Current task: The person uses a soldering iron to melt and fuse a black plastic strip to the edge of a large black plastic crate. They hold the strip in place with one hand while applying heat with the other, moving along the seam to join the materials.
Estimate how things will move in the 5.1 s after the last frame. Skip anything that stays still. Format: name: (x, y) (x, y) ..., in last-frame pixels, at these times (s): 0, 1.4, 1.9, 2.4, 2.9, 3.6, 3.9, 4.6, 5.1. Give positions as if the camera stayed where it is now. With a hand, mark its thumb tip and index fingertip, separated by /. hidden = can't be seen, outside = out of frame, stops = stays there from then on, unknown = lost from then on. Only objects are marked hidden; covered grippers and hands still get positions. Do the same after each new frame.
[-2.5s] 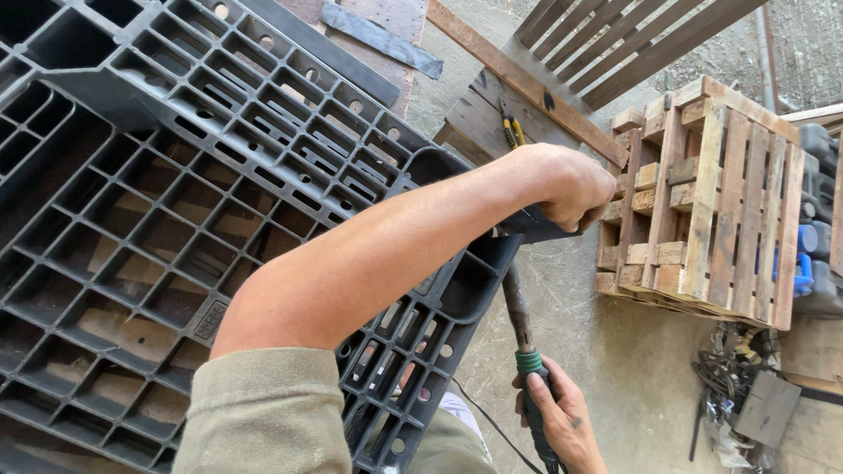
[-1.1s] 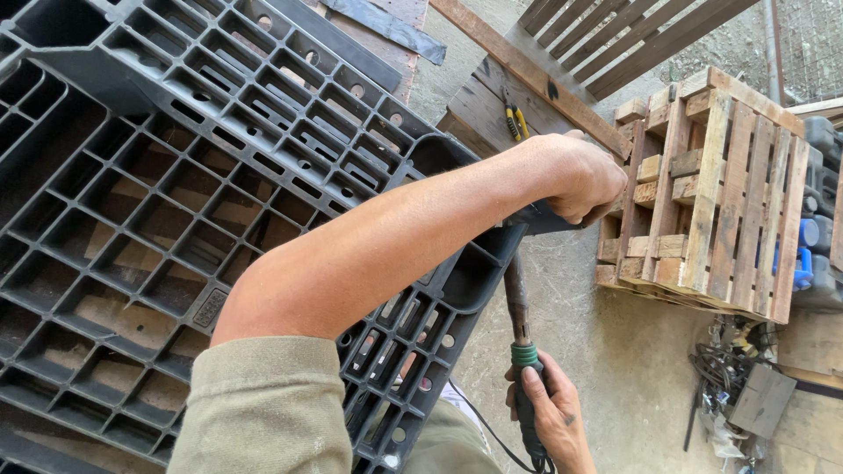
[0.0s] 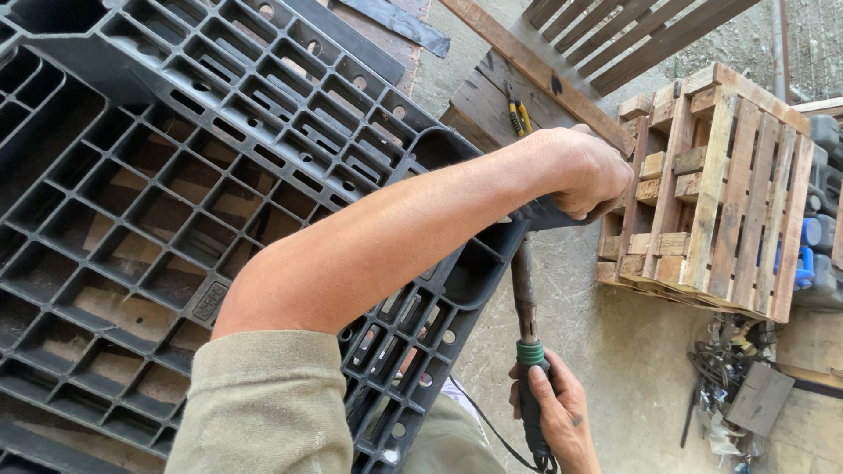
left hand: (571, 209)/(588, 211) (564, 209)/(582, 210) (567, 210)/(588, 201) (567, 208)/(590, 196) stops

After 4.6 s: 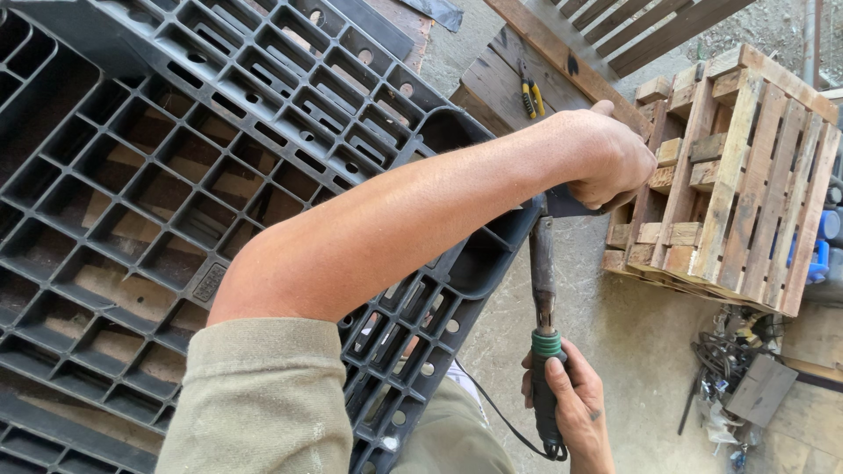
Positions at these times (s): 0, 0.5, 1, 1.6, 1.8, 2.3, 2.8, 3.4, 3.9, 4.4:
soldering iron with green and black handle: (545, 323) (545, 322) (544, 323) (537, 318) (539, 318) (534, 321) stops
black plastic strip: (569, 204) (568, 204) (568, 203) (568, 201) (567, 201) (567, 203) (562, 202) (558, 202) stops
left hand: (580, 201)/(616, 186) (581, 199)/(613, 186) (579, 193)/(613, 184) (581, 192)/(618, 181) (580, 190)/(619, 177) (579, 189)/(612, 185) (579, 193)/(612, 181) (576, 190)/(612, 175) (573, 191)/(613, 172) (573, 192)/(601, 197)
right hand: (552, 359)/(537, 341) (551, 359)/(536, 340) (551, 360)/(535, 343) (545, 357)/(528, 338) (546, 358)/(530, 337) (540, 359)/(522, 339) stops

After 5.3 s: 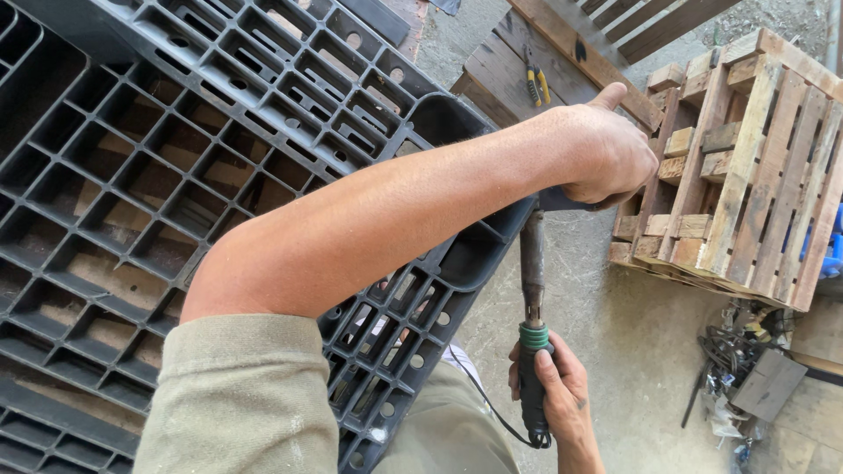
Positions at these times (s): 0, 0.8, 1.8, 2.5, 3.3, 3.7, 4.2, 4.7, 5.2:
soldering iron with green and black handle: (533, 316) (525, 314) (532, 314) (526, 313) (527, 313) (537, 314) (524, 311) (513, 312) (503, 303)
left hand: (588, 189)/(619, 186) (587, 190)/(607, 199) (587, 188)/(603, 199) (583, 183)/(602, 188) (578, 184)/(601, 189) (582, 181)/(605, 183) (583, 187)/(603, 189) (584, 187)/(575, 194) (567, 196)/(551, 197)
right hand: (541, 353)/(524, 334) (533, 345)/(519, 328) (538, 348)/(525, 329) (533, 347)/(520, 330) (534, 346)/(520, 326) (543, 351)/(529, 331) (532, 345)/(520, 327) (521, 346)/(508, 323) (509, 335)/(495, 314)

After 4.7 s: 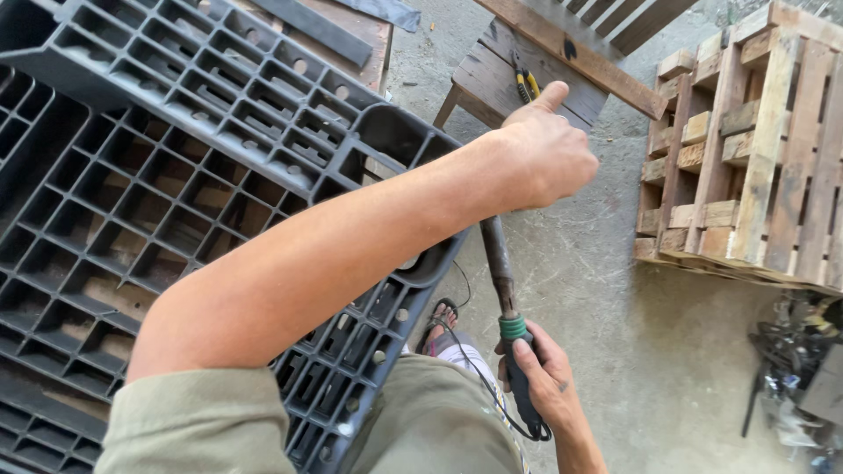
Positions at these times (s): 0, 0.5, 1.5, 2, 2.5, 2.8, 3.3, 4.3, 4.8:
soldering iron with green and black handle: (508, 309) (498, 301) (502, 302) (504, 302) (503, 309) (499, 290) (468, 298) (469, 307) (469, 306)
black plastic strip: hidden hidden hidden hidden hidden (518, 202) (518, 202) (473, 227) (481, 211)
left hand: (549, 175)/(545, 184) (535, 186)/(520, 189) (529, 191)/(515, 194) (561, 187)/(544, 186) (580, 206)/(600, 187) (493, 381)/(488, 364) (500, 349)/(454, 327) (498, 369)/(461, 336) (499, 361)/(455, 325)
right hand: (518, 343)/(506, 322) (505, 333)/(493, 313) (507, 336)/(497, 314) (512, 337)/(501, 318) (512, 342)/(497, 328) (514, 323)/(494, 308) (495, 327)/(472, 311) (509, 189)/(512, 175) (500, 191)/(507, 181)

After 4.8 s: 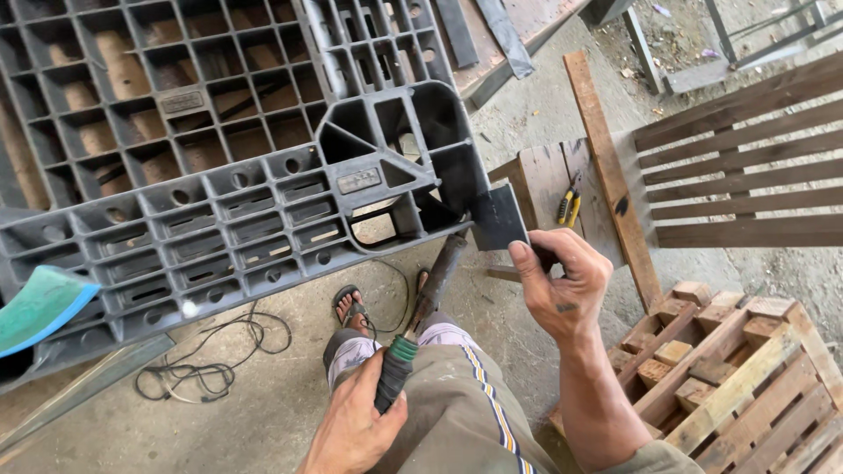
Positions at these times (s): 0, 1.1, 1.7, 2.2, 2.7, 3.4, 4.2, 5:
soldering iron with green and black handle: (414, 329) (418, 329) (420, 336) (419, 333) (422, 340) (431, 346) (437, 348) (429, 348)
black plastic strip: (498, 217) (496, 212) (485, 213) (472, 221) (469, 225) (451, 236) (448, 237) (456, 245)
left hand: (403, 397)/(389, 337) (405, 399)/(393, 343) (412, 407)/(396, 349) (412, 402)/(399, 357) (415, 415)/(400, 358) (420, 426)/(395, 367) (426, 434)/(397, 372) (419, 427)/(394, 367)

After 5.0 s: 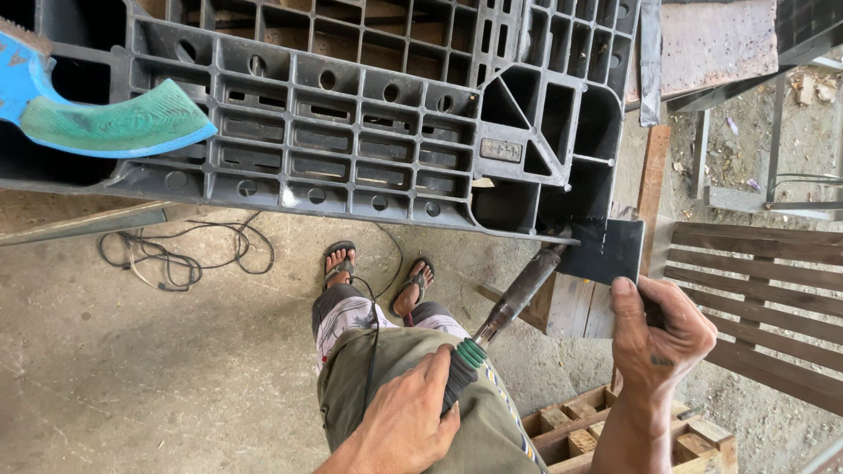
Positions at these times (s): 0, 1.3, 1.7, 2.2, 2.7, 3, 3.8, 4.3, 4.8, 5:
soldering iron with green and black handle: (483, 337) (483, 336) (487, 336) (489, 340) (495, 339) (497, 340) (503, 339) (490, 333) stops
black plastic strip: (603, 250) (609, 260) (609, 252) (609, 253) (613, 252) (614, 251) (615, 238) (609, 238) stops
left hand: (455, 409)/(441, 343) (455, 400)/(445, 342) (460, 407)/(446, 345) (461, 408)/(448, 345) (463, 412)/(449, 348) (465, 416)/(450, 349) (465, 423)/(452, 349) (462, 407)/(445, 342) stops

